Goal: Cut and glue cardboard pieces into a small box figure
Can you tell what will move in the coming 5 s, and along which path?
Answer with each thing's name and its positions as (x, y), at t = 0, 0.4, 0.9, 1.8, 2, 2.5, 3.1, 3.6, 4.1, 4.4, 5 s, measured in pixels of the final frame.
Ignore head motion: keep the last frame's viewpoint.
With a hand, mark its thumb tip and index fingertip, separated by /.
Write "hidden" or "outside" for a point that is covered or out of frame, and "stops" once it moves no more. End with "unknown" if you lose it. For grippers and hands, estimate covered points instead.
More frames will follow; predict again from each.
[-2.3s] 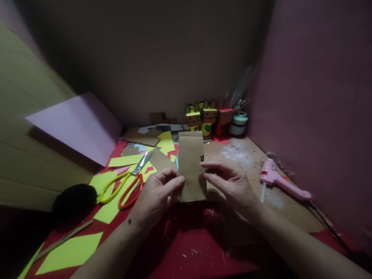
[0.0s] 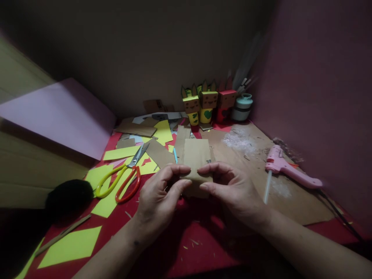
cardboard strip with black print: (196, 167) (196, 165) (196, 166) (196, 163) (196, 164) (193, 164) (192, 166) (190, 175) (193, 181) (192, 183) (194, 184)
left hand: (187, 178)/(188, 171) (188, 178)/(187, 170) (190, 177)/(188, 171) (185, 176)/(191, 174) (184, 176)/(192, 174) (184, 163)/(189, 162) (191, 142)/(185, 145) (188, 152)/(184, 157) (190, 159)/(185, 164) (189, 162)/(186, 166) (190, 167)/(189, 171)
right hand: (199, 187)/(201, 171) (201, 183)/(200, 168) (200, 181)/(202, 168) (200, 177)/(201, 171) (200, 175)/(201, 171) (200, 163)/(198, 161) (193, 142)/(198, 142) (202, 166)/(193, 150) (202, 161)/(197, 160) (202, 165)/(198, 165) (200, 168)/(200, 167)

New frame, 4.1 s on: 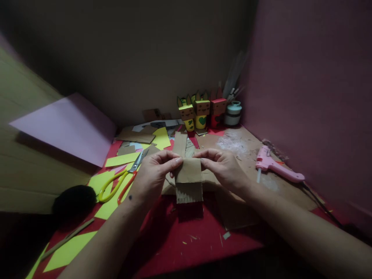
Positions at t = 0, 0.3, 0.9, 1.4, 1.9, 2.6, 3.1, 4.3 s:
cardboard strip with black print: (189, 179) (188, 181) (190, 182) (191, 183) (194, 187) (195, 184) (199, 194) (197, 189)
left hand: (185, 160)/(182, 165) (185, 163)/(182, 166) (186, 167)/(185, 170) (188, 169)/(187, 172) (191, 172)/(192, 175) (194, 178)/(193, 177) (197, 182)/(197, 179) (192, 178)/(195, 187)
right hand: (197, 162)/(192, 161) (196, 165)/(193, 165) (195, 167)/(195, 167) (199, 167)/(197, 172) (194, 171)/(196, 174) (197, 174)/(195, 177) (196, 174)/(201, 178) (198, 177)/(198, 184)

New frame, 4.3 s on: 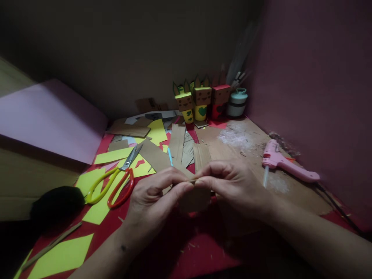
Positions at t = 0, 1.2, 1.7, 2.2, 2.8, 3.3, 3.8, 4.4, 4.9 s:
cardboard strip with black print: (195, 195) (195, 185) (191, 181) (190, 178) (193, 174) (193, 172) (191, 176) (186, 167) (185, 166)
left hand: (189, 182)/(193, 193) (199, 181)/(198, 172) (193, 181)/(196, 166) (190, 182)/(192, 165) (194, 180)/(191, 160) (176, 157)/(181, 159) (181, 160)/(181, 155) (182, 164)/(179, 157) (187, 167)/(180, 152)
right hand: (197, 180)/(196, 188) (194, 184)/(193, 166) (196, 185)/(186, 162) (200, 183)/(189, 163) (201, 181)/(185, 161) (202, 172)/(196, 150) (196, 183)/(196, 170) (195, 177)/(201, 176) (193, 170)/(198, 173)

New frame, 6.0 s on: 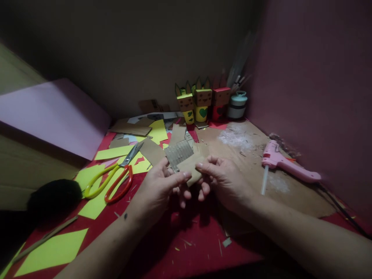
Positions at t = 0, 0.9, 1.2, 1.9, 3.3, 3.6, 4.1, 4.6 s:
cardboard strip with black print: (186, 162) (193, 162) (192, 167) (187, 171) (190, 165) (189, 169) stops
left hand: (195, 171)/(188, 161) (168, 148)/(170, 146) (176, 157)/(177, 149) (176, 159)/(176, 150) (183, 164)/(176, 146) (183, 167)/(179, 159) (181, 171)/(174, 164) (182, 170)/(182, 161)
right hand: (195, 161)/(202, 168) (202, 156)/(197, 152) (198, 155)/(193, 157) (194, 167)/(189, 158) (198, 167)/(195, 148) (198, 169)/(193, 151) (197, 172)/(191, 157) (198, 168)/(193, 154)

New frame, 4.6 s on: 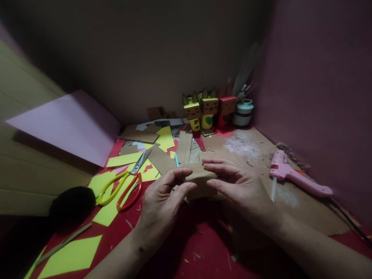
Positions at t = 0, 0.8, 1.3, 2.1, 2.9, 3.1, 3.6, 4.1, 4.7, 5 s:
cardboard strip with black print: (199, 182) (199, 184) (201, 185) (201, 187) (205, 192) (206, 186) (207, 184) (200, 200) (201, 194) (202, 196)
left hand: (192, 182)/(191, 173) (191, 180)/(193, 178) (191, 179)/(194, 174) (193, 177)/(192, 172) (201, 188)/(192, 162) (206, 197)/(204, 179) (203, 189)/(204, 176) (201, 186)/(208, 184) (202, 190)/(212, 194) (200, 191)/(206, 206)
right hand: (208, 181)/(203, 167) (206, 181)/(201, 168) (206, 180)/(203, 167) (206, 178)/(202, 169) (209, 186)/(209, 155) (213, 180)/(215, 151) (213, 179)/(215, 154) (208, 183)/(196, 174) (208, 187)/(192, 181) (208, 189)/(192, 186)

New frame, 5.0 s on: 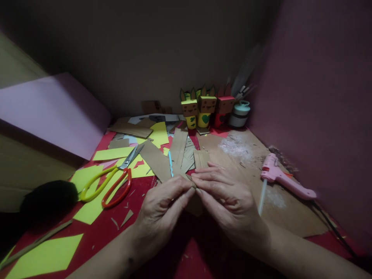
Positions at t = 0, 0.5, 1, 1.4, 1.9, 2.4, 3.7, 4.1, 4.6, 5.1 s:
cardboard strip with black print: (194, 196) (194, 198) (194, 199) (188, 189) (189, 188) (185, 177) (190, 180) (188, 178) (189, 180) (187, 174)
left hand: (192, 191)/(198, 206) (192, 190)/(197, 191) (195, 187)/(194, 187) (181, 177)/(180, 179) (183, 176)/(186, 175) (183, 159)/(185, 164) (188, 160)/(185, 164) (186, 158)/(182, 161) (186, 162)/(184, 165) (186, 155)/(182, 159)
right hand: (201, 189)/(185, 186) (200, 188)/(185, 185) (199, 187)/(186, 188) (194, 189)/(187, 175) (194, 188)/(184, 177) (197, 166)/(181, 169) (197, 169)/(192, 183) (196, 165)/(194, 179) (192, 167)/(193, 175) (189, 155)/(199, 168)

